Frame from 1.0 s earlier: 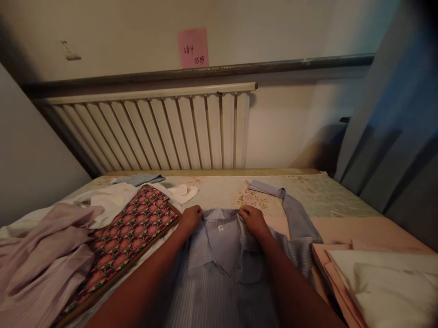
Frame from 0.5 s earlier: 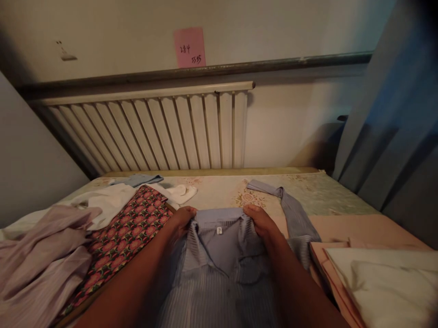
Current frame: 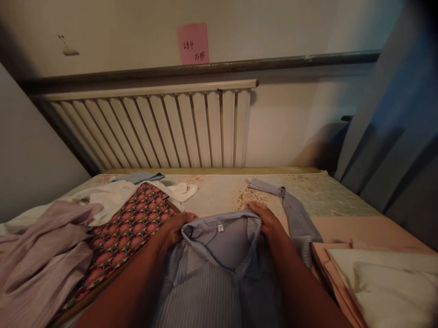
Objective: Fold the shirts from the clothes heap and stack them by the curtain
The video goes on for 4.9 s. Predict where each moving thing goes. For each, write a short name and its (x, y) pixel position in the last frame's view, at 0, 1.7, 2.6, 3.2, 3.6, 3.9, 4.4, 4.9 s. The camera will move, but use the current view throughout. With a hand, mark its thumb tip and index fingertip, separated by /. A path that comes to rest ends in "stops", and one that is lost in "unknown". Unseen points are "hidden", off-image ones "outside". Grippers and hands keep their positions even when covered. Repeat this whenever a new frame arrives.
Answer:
blue striped button-up shirt: (219, 302) (218, 305) (217, 306) (216, 306) (216, 306) (220, 304) (225, 306) (224, 327)
right hand: (248, 203)/(247, 207) (250, 209)/(244, 212) (240, 223)/(238, 213) (239, 221)/(238, 214) (240, 218)/(242, 221) (244, 212)/(245, 214) (242, 213)/(247, 213) (241, 217)/(246, 216)

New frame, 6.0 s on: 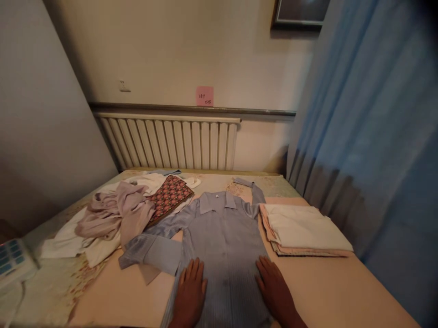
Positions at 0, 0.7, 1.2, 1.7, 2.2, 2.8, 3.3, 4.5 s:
blue striped button-up shirt: (221, 246) (220, 258) stops
left hand: (202, 279)/(204, 263) (167, 303)/(169, 298) (167, 308)/(170, 308) (167, 309)/(171, 308) (168, 309)/(170, 308) (168, 309)/(169, 313) (167, 306)/(167, 313) (163, 316)/(166, 314)

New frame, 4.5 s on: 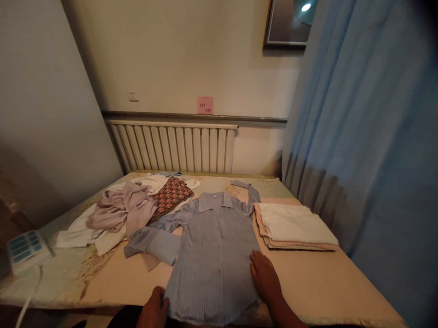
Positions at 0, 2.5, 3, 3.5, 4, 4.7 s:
blue striped button-up shirt: (214, 250) (207, 232) (162, 235) (197, 242) (210, 242) (208, 236)
left hand: (163, 298)/(166, 296) (202, 250)/(202, 237) unknown
right hand: (254, 265)/(250, 256) (150, 242)/(151, 239) (157, 195)/(161, 197) (216, 202)/(221, 203) (245, 234)/(249, 238) (196, 210)/(196, 211)

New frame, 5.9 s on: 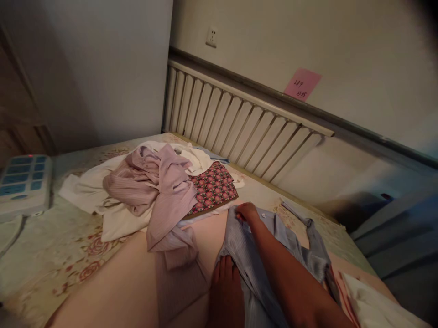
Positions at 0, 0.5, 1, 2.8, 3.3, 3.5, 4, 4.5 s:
blue striped button-up shirt: (259, 282) (261, 286) (261, 288) (257, 291) (263, 292) stops
left hand: (237, 285)/(239, 269) (236, 284)/(239, 269) (237, 285)/(239, 269) (228, 266)/(230, 255) stops

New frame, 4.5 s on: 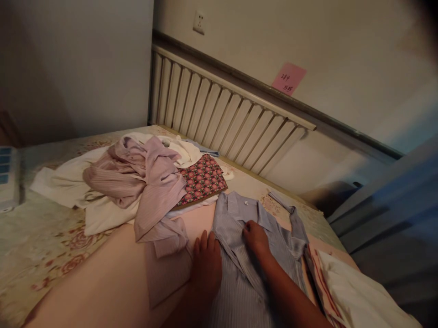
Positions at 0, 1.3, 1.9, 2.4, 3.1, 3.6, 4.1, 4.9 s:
blue striped button-up shirt: (249, 272) (238, 271) (246, 275) (251, 295) (252, 303) (254, 307) (254, 308) (256, 316)

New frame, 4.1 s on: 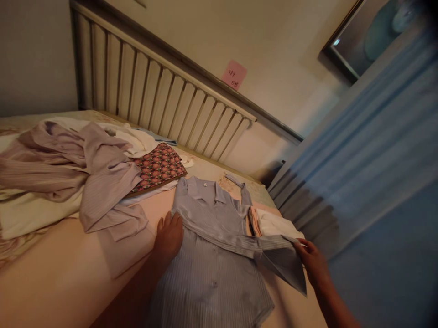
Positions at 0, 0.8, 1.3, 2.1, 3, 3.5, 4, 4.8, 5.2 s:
blue striped button-up shirt: (208, 258) (209, 262) (209, 259) (209, 256) (208, 254) (207, 252) (208, 252) (205, 247) (207, 252)
left hand: (180, 227)/(182, 220) (181, 227)/(182, 220) (181, 228)/(182, 220) (180, 228)/(182, 219) (179, 228)/(184, 221) (181, 230)/(186, 225) (186, 235)/(191, 236) (180, 230)/(185, 227) (178, 230)/(185, 227)

